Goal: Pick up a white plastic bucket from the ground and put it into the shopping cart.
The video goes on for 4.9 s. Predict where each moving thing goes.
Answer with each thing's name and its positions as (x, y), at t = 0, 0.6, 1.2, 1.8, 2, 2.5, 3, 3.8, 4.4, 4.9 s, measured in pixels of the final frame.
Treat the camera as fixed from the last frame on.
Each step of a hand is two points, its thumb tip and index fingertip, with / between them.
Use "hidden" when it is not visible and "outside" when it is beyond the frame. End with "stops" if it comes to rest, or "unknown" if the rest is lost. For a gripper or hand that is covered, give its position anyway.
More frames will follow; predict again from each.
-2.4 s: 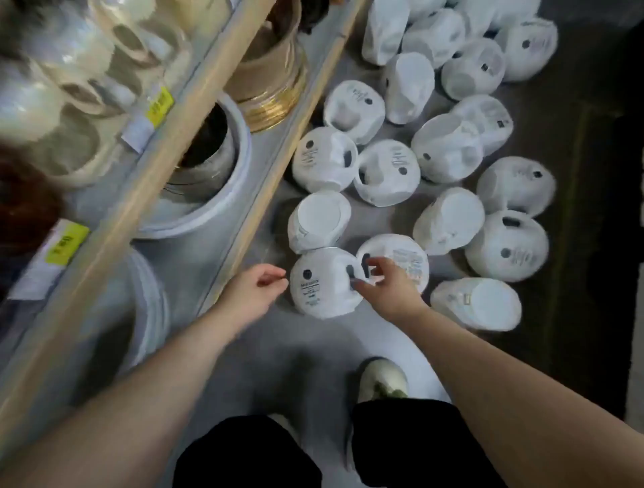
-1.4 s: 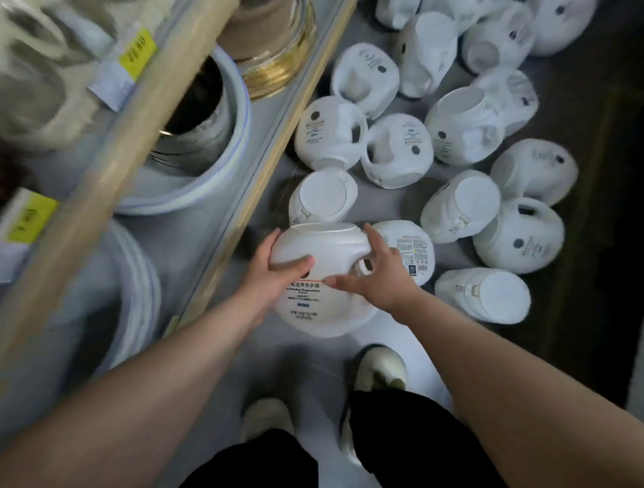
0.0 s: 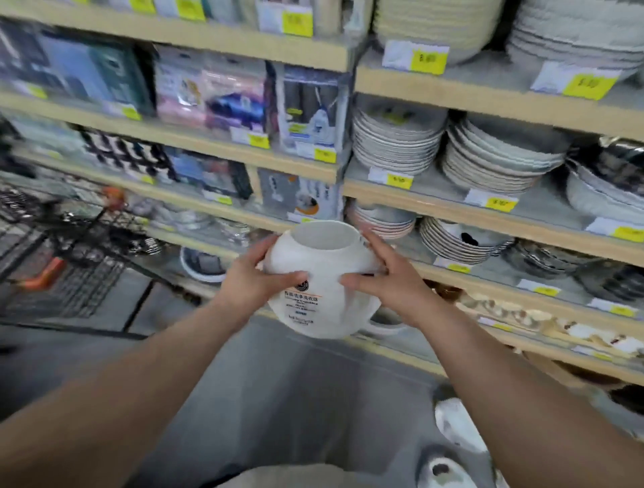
white plastic detergent bucket: (322, 279) outside outside outside outside outside (24, 222) stops
left hand: (309, 280)/(292, 238) outside outside outside outside outside outside outside (88, 275)/(115, 270) (299, 369)/(322, 372)
right hand: (335, 279)/(355, 225) outside outside outside outside outside/(6, 192) (5, 229)/(31, 203) outside (86, 318)/(118, 324) (293, 455)/(316, 478)

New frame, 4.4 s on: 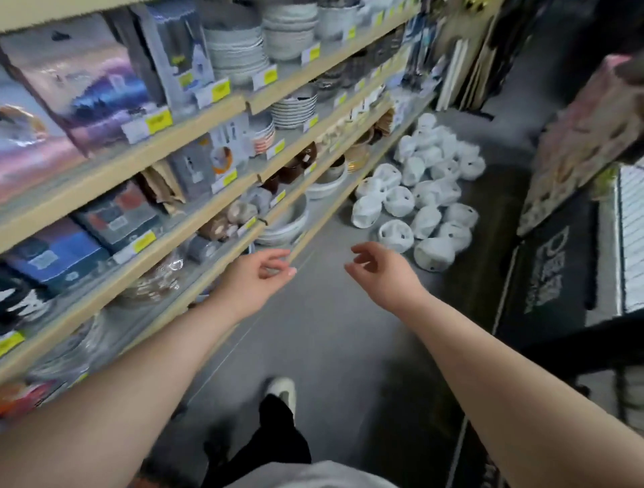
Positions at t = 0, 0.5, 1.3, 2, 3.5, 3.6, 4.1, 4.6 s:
white plastic detergent bucket: (435, 254) (435, 254) (435, 254) (437, 251) (458, 72) (449, 69) (384, 124) (316, 272)
left hand: (292, 271)/(291, 252) (399, 165)/(401, 159) (452, 200)/(452, 196) (437, 252)/(437, 237) (467, 77)/(442, 58) (460, 76)/(433, 55) (401, 139)/(358, 124) (365, 249)/(299, 301)
right hand: (345, 262)/(351, 248) (441, 177)/(447, 177) (473, 207)/(476, 209) (441, 245)/(452, 247) (460, 66)/(452, 65) (450, 62)/(439, 61) (384, 112)/(348, 99) (305, 262)/(233, 253)

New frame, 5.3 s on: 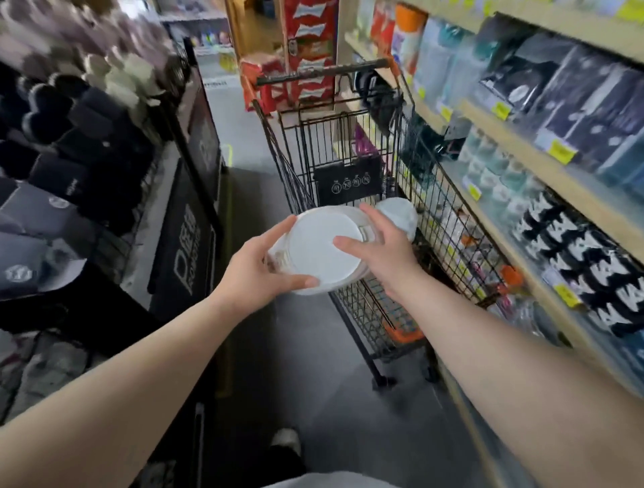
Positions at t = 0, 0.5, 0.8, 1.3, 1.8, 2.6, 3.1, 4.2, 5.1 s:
white plastic detergent bucket: (324, 249) (350, 177) (365, 179) (376, 213) (370, 231) (374, 224) stops
left hand: (317, 282)/(294, 214) (339, 184)/(340, 141) (351, 179)/(360, 146) (357, 204)/(384, 187) (352, 220)/(378, 211) (426, 239)/(444, 238) outside unknown
right hand: (333, 239)/(358, 201) (360, 163)/(386, 149) (372, 160)/(395, 156) (378, 203)/(393, 202) (374, 219)/(390, 229) (449, 262)/(454, 266) outside unknown

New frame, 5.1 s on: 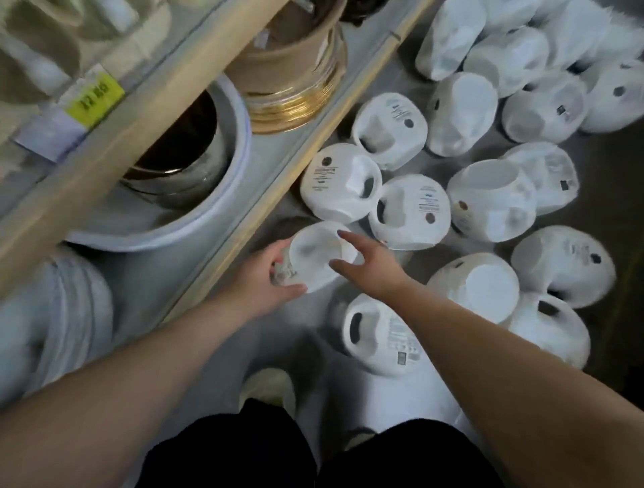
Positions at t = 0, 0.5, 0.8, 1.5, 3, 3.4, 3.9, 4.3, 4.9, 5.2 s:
white plastic detergent bucket: (316, 257) (314, 254) (331, 241) hidden hidden hidden hidden hidden hidden hidden
left hand: (307, 288)/(290, 238) (315, 277)/(293, 224) (324, 275)/(307, 201) unknown
right hand: (331, 260)/(339, 230) (309, 253)/(336, 220) (330, 236)/(368, 202) unknown

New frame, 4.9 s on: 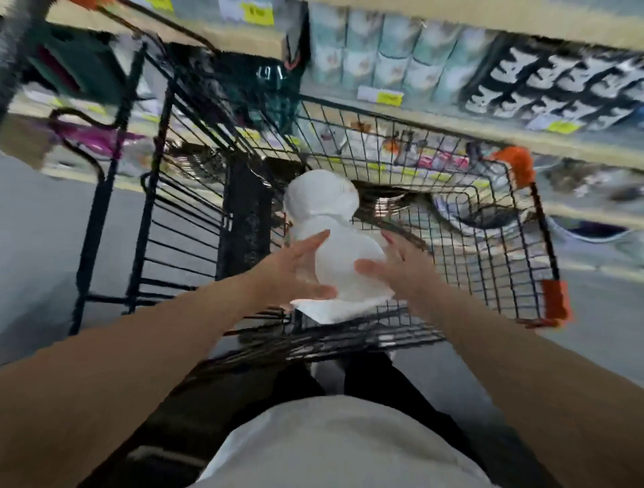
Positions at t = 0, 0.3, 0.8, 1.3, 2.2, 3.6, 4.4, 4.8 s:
white plastic detergent bucket: (344, 274) (337, 298) (324, 301) stops
left hand: (333, 290)/(329, 230) (325, 301)/(326, 258) (310, 301)/(316, 269) (440, 253)/(442, 236) outside outside outside outside
right hand: (358, 271)/(376, 238) (339, 296)/(362, 268) (339, 301)/(349, 274) (465, 262)/(463, 253) outside outside outside outside

